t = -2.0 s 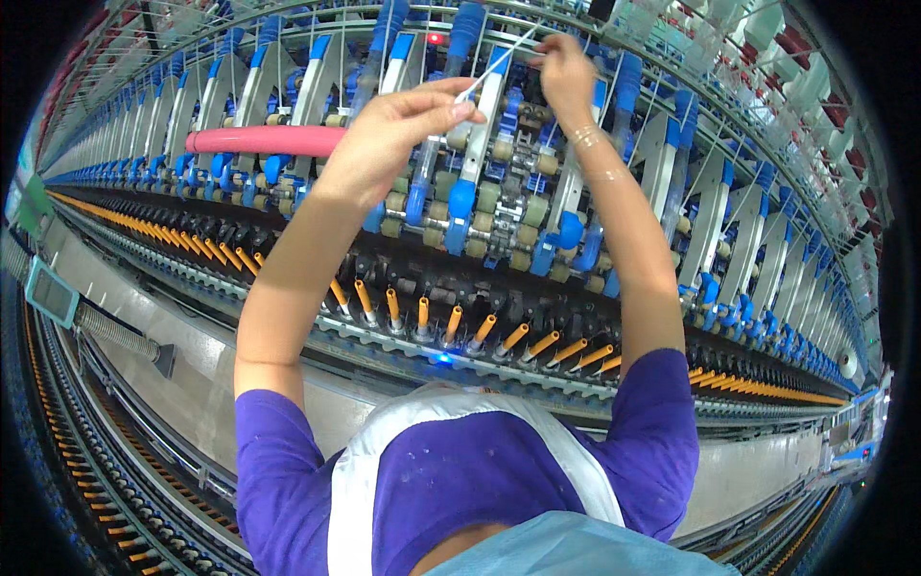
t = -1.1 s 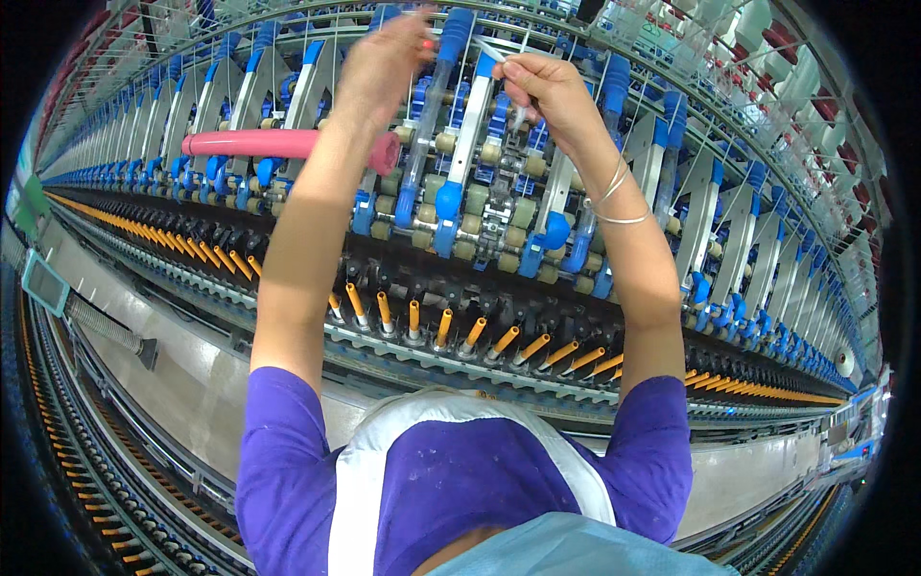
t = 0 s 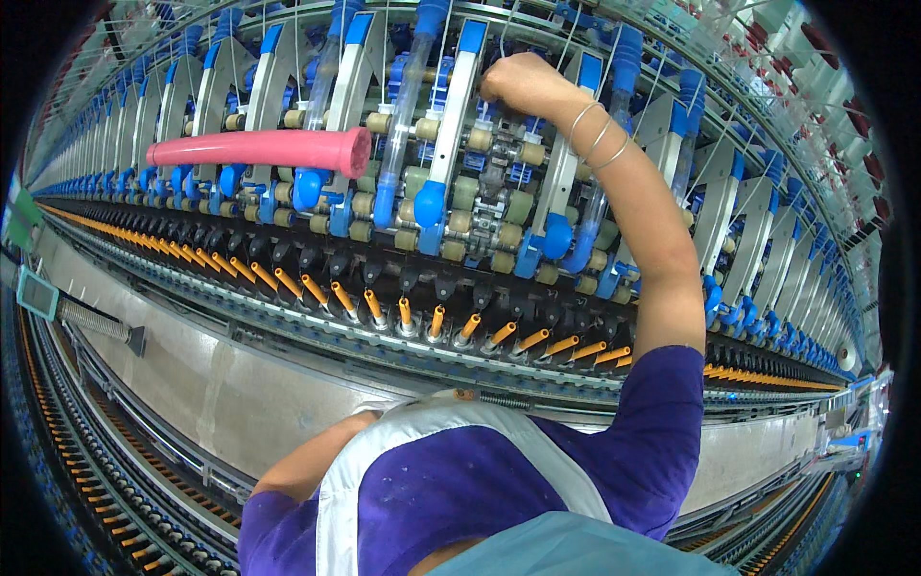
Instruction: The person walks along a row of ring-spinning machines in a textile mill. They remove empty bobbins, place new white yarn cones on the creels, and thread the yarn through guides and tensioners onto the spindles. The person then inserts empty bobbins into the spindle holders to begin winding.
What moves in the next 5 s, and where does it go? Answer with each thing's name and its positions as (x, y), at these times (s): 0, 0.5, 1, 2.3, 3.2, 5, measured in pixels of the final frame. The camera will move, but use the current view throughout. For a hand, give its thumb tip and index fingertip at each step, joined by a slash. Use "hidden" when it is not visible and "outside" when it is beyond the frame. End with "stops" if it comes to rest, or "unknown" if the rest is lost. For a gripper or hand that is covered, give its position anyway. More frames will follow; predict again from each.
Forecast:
thin white roving bobbin on red tube: hidden hidden hidden (182, 245) (231, 128) (304, 109)
white roving strand: (501, 50) (504, 110) hidden hidden hidden hidden
left hand: (394, 417)/(393, 416) (401, 341)/(406, 324) (760, 48)/(763, 44) (72, 232)/(78, 186) (124, 114)/(154, 85) unknown
right hand: (502, 90)/(492, 92) (534, 120)/(522, 110) unknown

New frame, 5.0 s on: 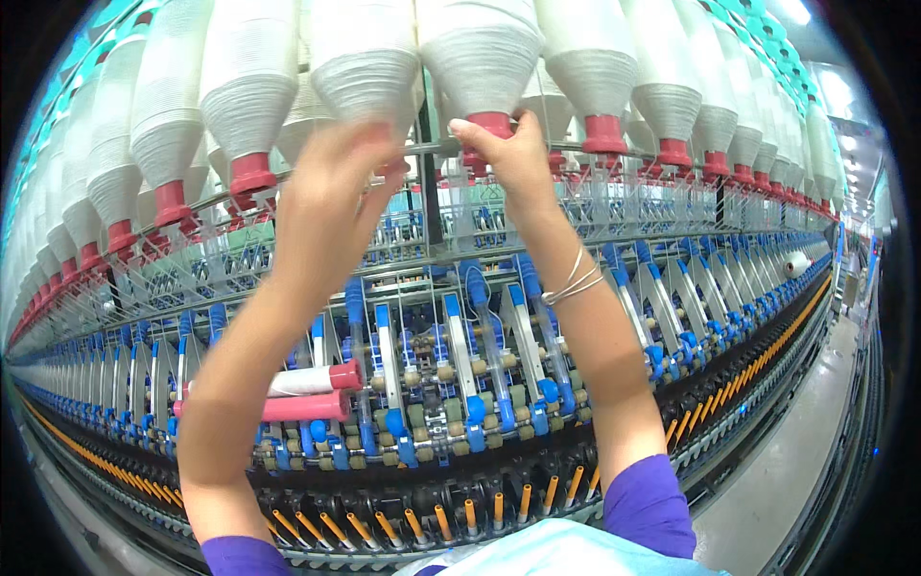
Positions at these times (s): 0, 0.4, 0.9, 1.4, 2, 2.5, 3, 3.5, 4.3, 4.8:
full white roving bobbin on red tube: (481, 43) (472, 54) (474, 50) (461, 72) hidden hidden hidden hidden hidden hidden
white roving strand: hidden (401, 26) (562, 151) (527, 212) (493, 271) (475, 292) (488, 278) (448, 327) (480, 324) (489, 366)
left hand: (398, 176)/(393, 148) (415, 86)/(404, 60) (468, 125)/(467, 109) (468, 65)/(465, 59) (496, 303)/(486, 302) (474, 289)/(474, 291) (478, 270)/(475, 277) (399, 268)/(410, 266) (469, 303)/(468, 311) (466, 541)/(474, 537)
right hand: (463, 112)/(494, 106) (516, 106)/(475, 112) (529, 126)/(478, 115) (496, 64)/(481, 52) (491, 241)/(493, 246) (481, 244)/(486, 251) (479, 238)/(481, 241) (460, 280)/(457, 280) (490, 329)/(491, 328) (492, 333)/(495, 329)

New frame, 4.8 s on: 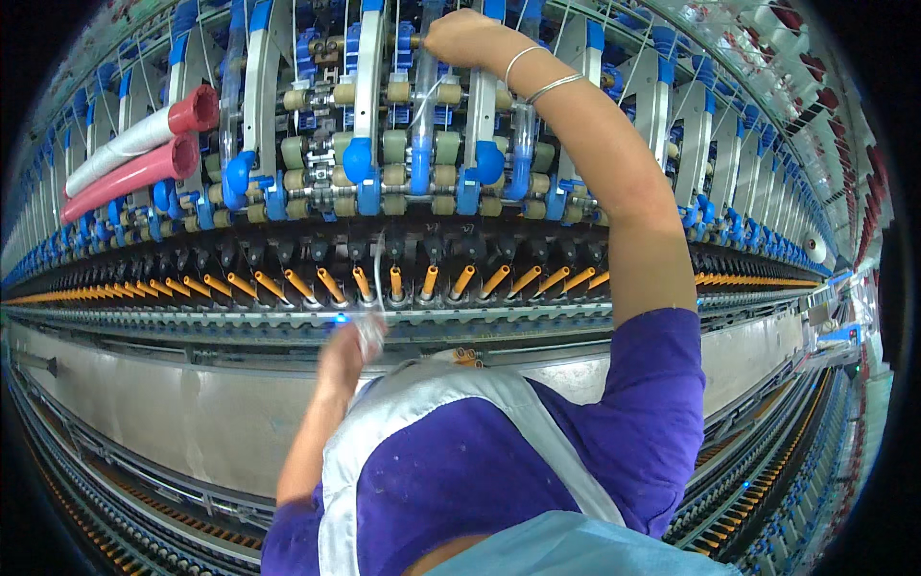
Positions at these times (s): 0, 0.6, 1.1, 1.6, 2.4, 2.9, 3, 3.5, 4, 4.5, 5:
full white yarn cop on orange tube: hidden hidden hidden (666, 558) (729, 436) (759, 429) (758, 418) (742, 426) (753, 464) (743, 470) (748, 445)
left hand: (343, 331)/(357, 321) (382, 349)/(381, 350) (454, 382)/(447, 379) (569, 470)/(556, 462) (744, 430)/(748, 428) (732, 414)/(727, 416) (719, 403)/(714, 405) (722, 404)/(721, 405) (762, 456)/(756, 458) (758, 469)/(751, 472) (741, 465)/(739, 465)
right hand: (447, 52)/(453, 49) (456, 158)/(464, 151) (516, 450)/(520, 450) (640, 567)/(647, 553) (719, 440)/(723, 443) (758, 438)/(750, 428) (757, 426)/(749, 419) (741, 431)/(735, 429) (750, 469)/(742, 469) (753, 455)/(752, 470) (741, 483)/(739, 485)

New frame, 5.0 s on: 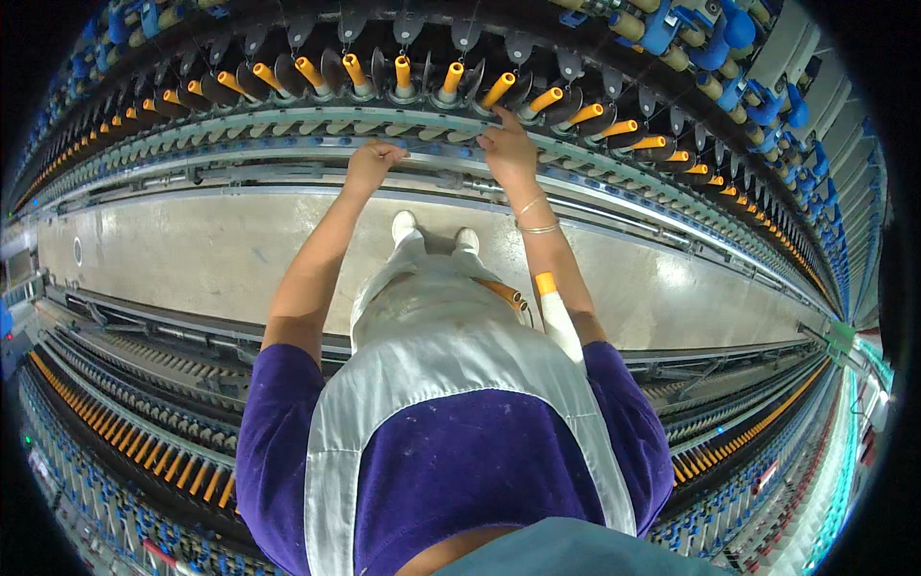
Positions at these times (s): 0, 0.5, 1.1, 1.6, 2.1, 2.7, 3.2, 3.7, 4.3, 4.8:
full white yarn cop on orange tube: (558, 320) (545, 323) (572, 326) (610, 334) (619, 323) (625, 352) (609, 341) (618, 382) (611, 353) (620, 386)
orange bobbin with a little white yarn: (498, 91) (498, 91) (498, 91) (498, 91) (498, 91) (498, 91) (498, 91) (498, 91) (587, 110) (609, 172)
left hand: (403, 154)/(405, 155) (388, 139)/(392, 140) (459, 99)/(468, 105) (486, 105)/(482, 95) (497, 134)/(476, 97) (501, 146)/(485, 103) (359, 218)/(355, 205) (459, 143)/(462, 135) outside (628, 5)/outside
right hand: (485, 141)/(488, 139) (482, 147)/(483, 146) (523, 136)/(524, 130) (567, 160)/(560, 150) (569, 187)/(563, 178) (602, 221)/(595, 212) (597, 242)/(594, 223) (619, 208)/(616, 199) (628, 136)/(618, 129) (580, 193)/(545, 158)

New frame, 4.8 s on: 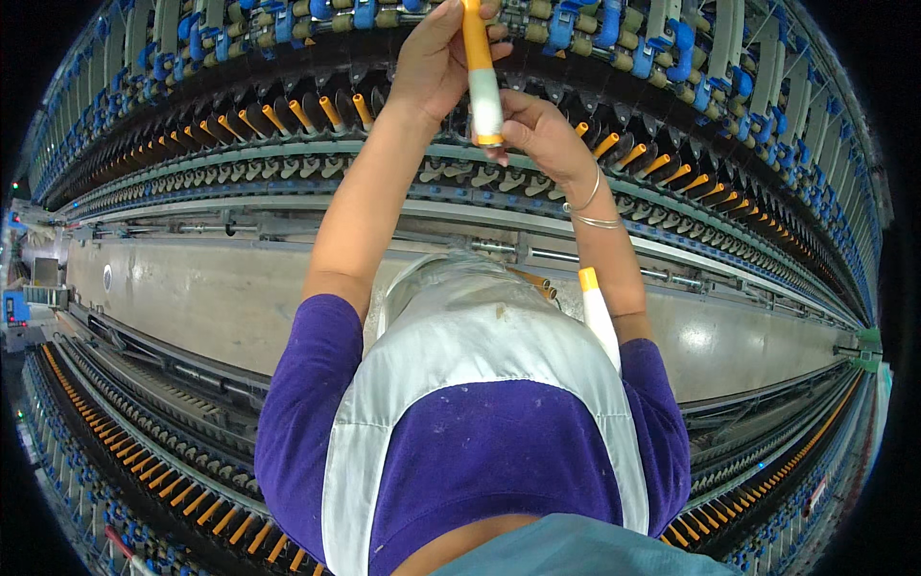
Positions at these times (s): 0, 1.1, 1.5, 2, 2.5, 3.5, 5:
full white yarn cop on orange tube: (599, 318) (567, 321) (576, 327) (583, 334) (591, 365) (570, 348) (603, 348)
orange bobbin with a little white yarn: (481, 72) (484, 194) (411, 178) (438, 157) (490, 173) (467, 163) (471, 87)
left hand: outside (462, 112)/(523, 134) (436, 156)/(446, 172) (470, 153)/(462, 158) (508, 195)/(495, 191) (486, 178)/(474, 178) (490, 91)/(480, 71)
right hand: (494, 120)/(474, 114) (485, 72)/(494, 101) (510, 145)/(505, 147) (532, 163)/(514, 162) (523, 223)/(527, 207) (483, 192)/(483, 195) (542, 213)/(538, 215)

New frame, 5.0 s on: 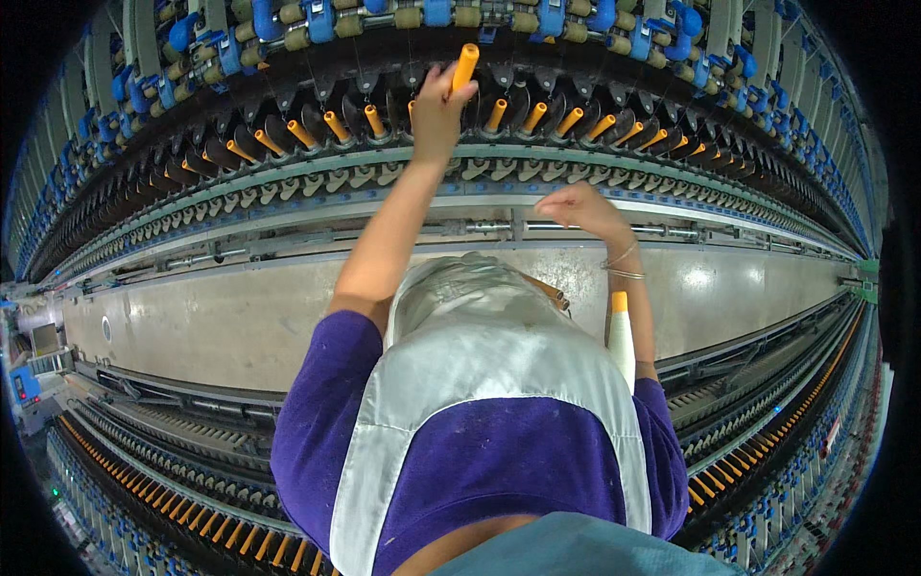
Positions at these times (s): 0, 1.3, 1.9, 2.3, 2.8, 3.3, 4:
full white yarn cop on orange tube: (622, 341) (602, 309) (615, 310) (609, 277) (575, 268) (610, 361) (626, 330)
orange bobbin with a little white yarn: (456, 89) (461, 113) stops
left hand: (475, 87)/(460, 65) (471, 107)/(474, 95) (448, 172)/(450, 175) (496, 77)/(504, 75) (546, 240)/(570, 205) (471, 227)/(473, 228) (461, 142)/(455, 131)
right hand: (546, 211)/(542, 212) (694, 47)/(652, 10) (508, 70)/(508, 67) outside outside (537, 221)/(543, 210) (560, 141)/(562, 145)

